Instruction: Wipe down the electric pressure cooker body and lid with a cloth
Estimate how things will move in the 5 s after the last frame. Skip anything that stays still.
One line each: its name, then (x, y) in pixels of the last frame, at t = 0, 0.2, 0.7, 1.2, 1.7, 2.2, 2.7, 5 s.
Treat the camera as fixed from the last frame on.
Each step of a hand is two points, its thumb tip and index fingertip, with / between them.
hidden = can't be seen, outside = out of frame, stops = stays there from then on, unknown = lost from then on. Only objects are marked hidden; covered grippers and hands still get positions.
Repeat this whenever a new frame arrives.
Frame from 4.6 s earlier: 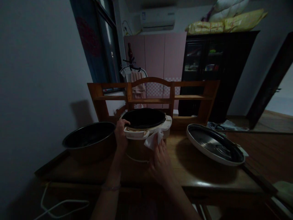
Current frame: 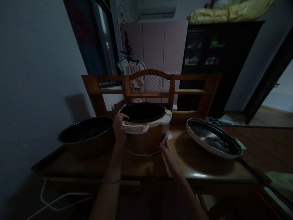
white wiping cloth: hidden (165, 139) (167, 140) (165, 141) (164, 146) (168, 143) (168, 136) (167, 137)

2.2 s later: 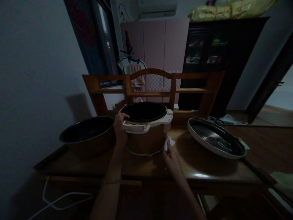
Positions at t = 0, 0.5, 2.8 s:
white wiping cloth: (169, 143) (169, 136) (169, 137)
right hand: (163, 151)/(166, 138) (166, 144)/(164, 134) (163, 145)/(166, 133)

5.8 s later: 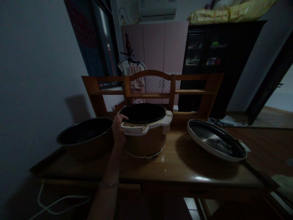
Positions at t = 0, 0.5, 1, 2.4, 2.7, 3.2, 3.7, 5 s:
white wiping cloth: hidden (190, 136) hidden (169, 140) (168, 137) (168, 137) (169, 138) (152, 141)

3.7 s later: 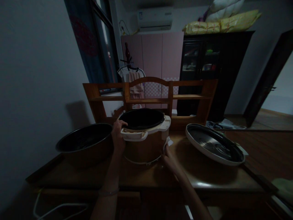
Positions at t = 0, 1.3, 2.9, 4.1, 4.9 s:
white wiping cloth: (168, 143) (151, 147) (156, 149) (158, 150) (172, 154)
right hand: (161, 153)/(165, 137) (150, 171)/(152, 146) (156, 169)/(158, 148) (154, 167)/(161, 147) (175, 153)/(175, 148)

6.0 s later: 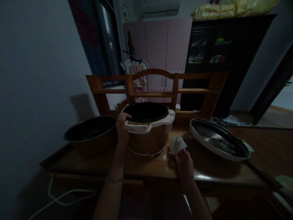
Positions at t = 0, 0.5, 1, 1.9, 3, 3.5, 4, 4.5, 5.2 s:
white wiping cloth: (178, 145) (162, 143) (155, 134) (156, 134) (153, 140) (152, 138) (151, 145) (147, 142) (145, 147)
right hand: (181, 148)/(178, 140) (156, 151)/(164, 140) (150, 148)/(156, 129) (152, 147)/(156, 129) (153, 155)/(152, 137) (153, 154)/(152, 136) (154, 161)/(150, 143) (149, 156)/(143, 140) (144, 160)/(141, 147)

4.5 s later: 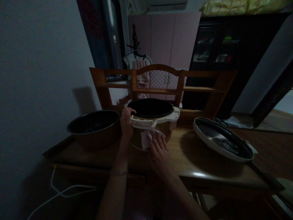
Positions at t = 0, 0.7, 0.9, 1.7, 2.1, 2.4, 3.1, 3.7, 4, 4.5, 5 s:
white wiping cloth: (151, 138) (149, 143) (147, 138) (149, 151) (151, 138) (149, 138) (155, 140) (156, 138) (148, 139) (156, 144) (152, 138)
right hand: (153, 152)/(148, 136) (148, 156)/(145, 143) (145, 149)/(141, 139) (149, 163)/(145, 150) (148, 152)/(148, 138) (147, 151)/(147, 137) (151, 154)/(152, 140) (152, 151)/(152, 137) (146, 155)/(145, 139) (153, 159)/(153, 144) (148, 152)/(149, 137)

